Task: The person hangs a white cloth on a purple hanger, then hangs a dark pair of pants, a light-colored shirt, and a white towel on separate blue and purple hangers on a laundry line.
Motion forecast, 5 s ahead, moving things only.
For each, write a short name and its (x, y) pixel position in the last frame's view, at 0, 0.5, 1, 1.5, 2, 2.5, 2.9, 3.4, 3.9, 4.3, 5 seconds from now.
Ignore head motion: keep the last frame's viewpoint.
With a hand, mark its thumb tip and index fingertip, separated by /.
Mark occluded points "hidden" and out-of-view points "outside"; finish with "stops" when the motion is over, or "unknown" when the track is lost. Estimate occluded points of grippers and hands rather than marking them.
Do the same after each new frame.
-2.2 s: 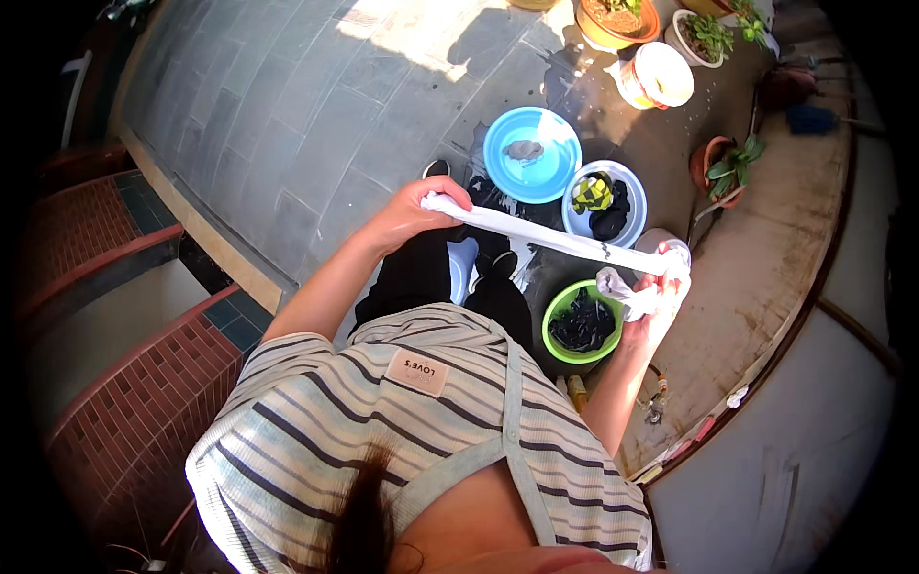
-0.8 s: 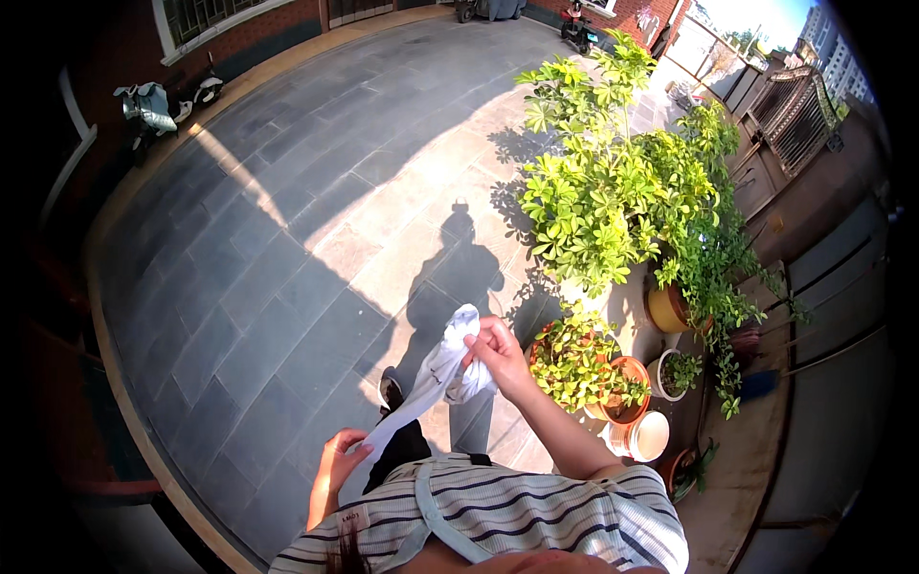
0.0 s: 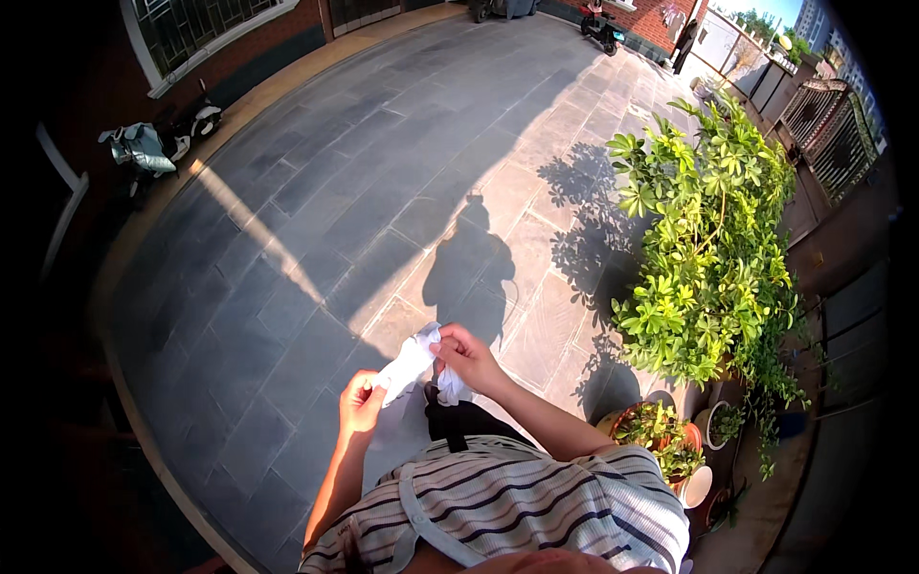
white sock with black lettering: (406, 366) (270, 277) (235, 220) (137, 232) (104, 280) (80, 316) (68, 339) hidden hidden hidden hidden
white sock with black lettering: (452, 385) (270, 286) (212, 228) (142, 206) (106, 254) (85, 285) (73, 325) (59, 349) (55, 389) (61, 425) hidden
left hand: (385, 380)/(383, 382) (266, 295)/(262, 282) (199, 234)/(198, 237) (129, 234)/(132, 236) (94, 280)/(100, 277) (79, 303)/(84, 302) (66, 329)/(68, 327) (58, 356)/(58, 356) (57, 397)/(57, 398) (61, 432)/(62, 432) unknown
right hand: (434, 345)/(431, 339) (263, 264)/(257, 255) (237, 210)/(238, 207) (156, 180)/(155, 179) (107, 227)/(106, 226) (83, 257)/(84, 257) (72, 320)/(76, 327) (58, 339)/(58, 339) (51, 391)/(54, 397) unknown

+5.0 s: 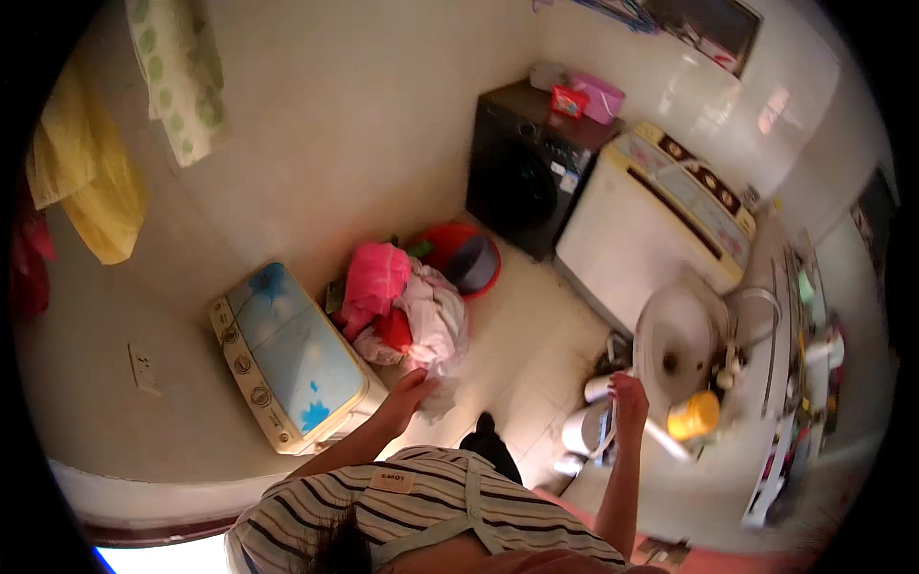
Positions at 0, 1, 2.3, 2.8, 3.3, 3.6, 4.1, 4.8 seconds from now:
white sock with black lettering: (435, 395) (414, 423) outside outside hidden hidden hidden hidden
left hand: (435, 376)/(439, 378) (395, 418)/(401, 420) outside outside unknown
right hand: (620, 381)/(614, 378) outside outside outside unknown

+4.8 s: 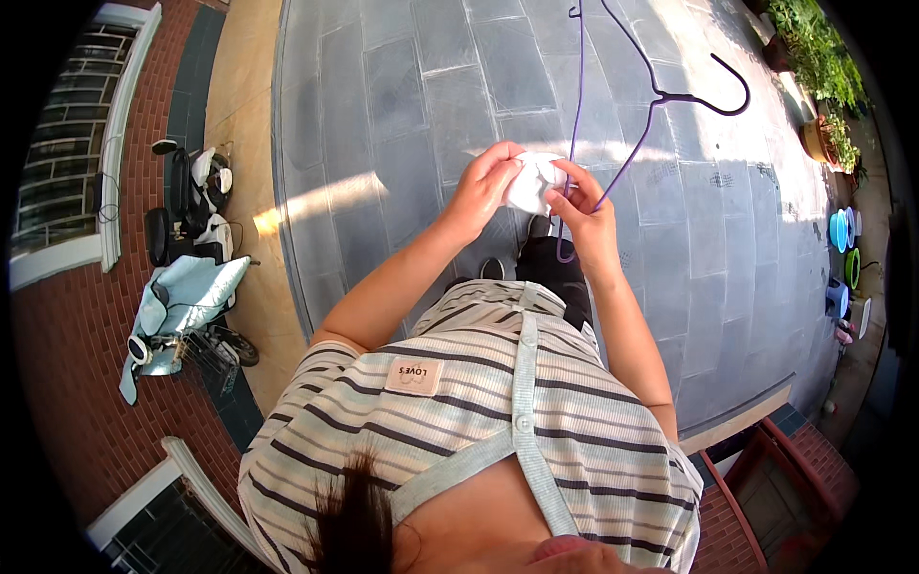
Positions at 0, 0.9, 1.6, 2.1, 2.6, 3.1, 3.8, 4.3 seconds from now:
white sock with black lettering: (534, 184) outside outside outside outside hidden hidden hidden
white sock with black lettering: (524, 187) outside outside outside outside hidden hidden hidden
purple wire hanger: (617, 108) outside outside outside outside hidden hidden hidden
left hand: (517, 158)/(528, 163) outside outside outside outside unknown
right hand: (551, 190)/(553, 163) outside outside outside outside unknown

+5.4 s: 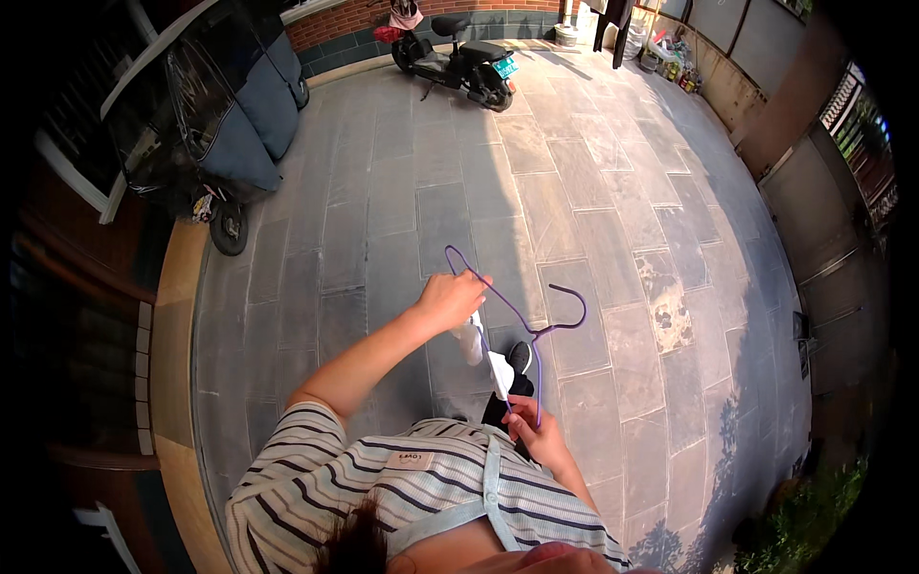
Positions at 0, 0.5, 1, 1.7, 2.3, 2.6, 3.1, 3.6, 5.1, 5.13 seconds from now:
white sock with black lettering: (500, 373) (556, 220) (571, 114) (573, 53) (572, 16) (583, 5) (628, 7) (670, 6) outside outside
white sock with black lettering: (471, 334) (534, 168) (549, 84) (558, 31) (554, 12) (572, 8) outside outside outside outside
purple wire hanger: (514, 330) (571, 173) (594, 75) (586, 27) outside outside outside outside outside outside
left hand: (480, 293)/(487, 274) (497, 169)/(489, 149) (538, 81)/(537, 81) (549, 24)/(550, 27) (550, 11)/(549, 10) (569, 11)/(571, 12) (593, 18)/(594, 21) (550, 75)/(549, 79) (594, 80)/(593, 84) (594, 76)/(592, 80)
right hand: (511, 414)/(509, 395) (577, 260)/(567, 247) (608, 136)/(600, 134) (596, 66)/(591, 66) (590, 25)/(586, 26) (607, 11)/(604, 17) (652, 12)/(649, 19) (686, 8)/(686, 15) outside outside

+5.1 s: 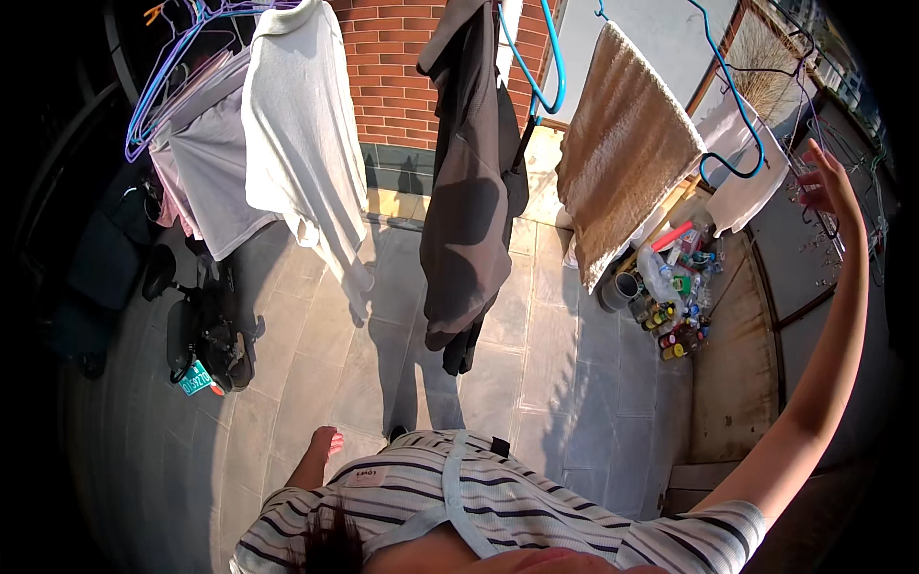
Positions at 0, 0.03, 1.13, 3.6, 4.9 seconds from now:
white sock with black lettering: (750, 187) (753, 191) (642, 225) stops
white sock with black lettering: (722, 132) (730, 133) (625, 169) stops
purple wire hanger: (787, 115) (791, 113) (740, 94) stops
black pants: (508, 179) (508, 179) (508, 179) (472, 232) (313, 411)
dark gray shirt: (462, 187) (462, 187) (462, 187) (462, 187) (484, 182)
left hand: (329, 427)/(331, 427) (331, 420)/(332, 419) (487, 233)/(461, 147) (480, 89)/(481, 99) (363, 231)/(345, 223)
right hand: (812, 137)/(807, 153) (817, 140)/(815, 154) (534, 71)/(529, 35) unknown

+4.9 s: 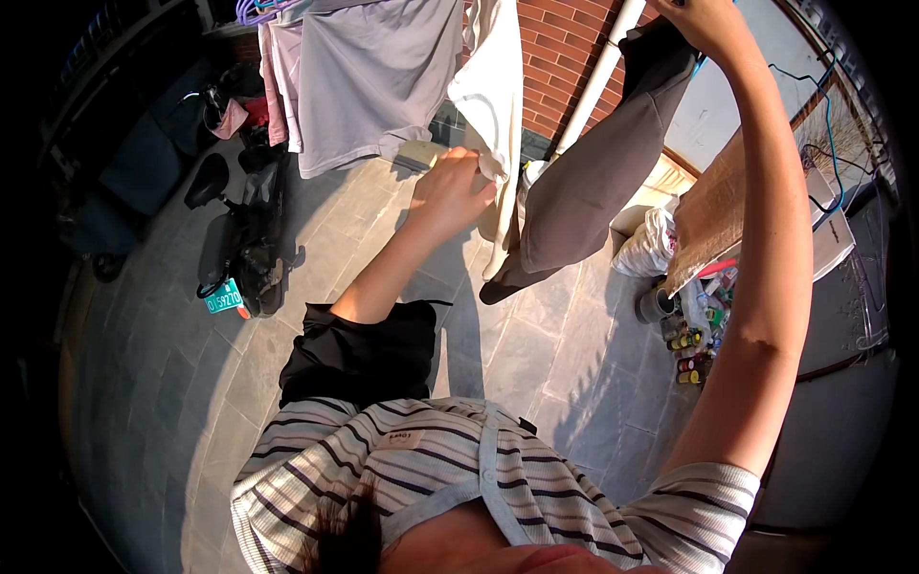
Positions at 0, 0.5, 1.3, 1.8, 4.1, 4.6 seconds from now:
black pants: (362, 352) (316, 354) (338, 381) (332, 403) (325, 385) (277, 356)
dark gray shirt: (603, 172) (632, 161) (636, 173) (588, 236) (262, 407) (221, 369)
left hand: (499, 182)/(480, 168) (466, 192)/(456, 146) (540, 197)/(555, 167) (468, 213)/(469, 183) (389, 266)/(385, 244) (343, 256)/(342, 235)
right hand: outside (727, 100)/(717, 40) (711, 185)/(707, 146) (682, 174)/(663, 146) unknown

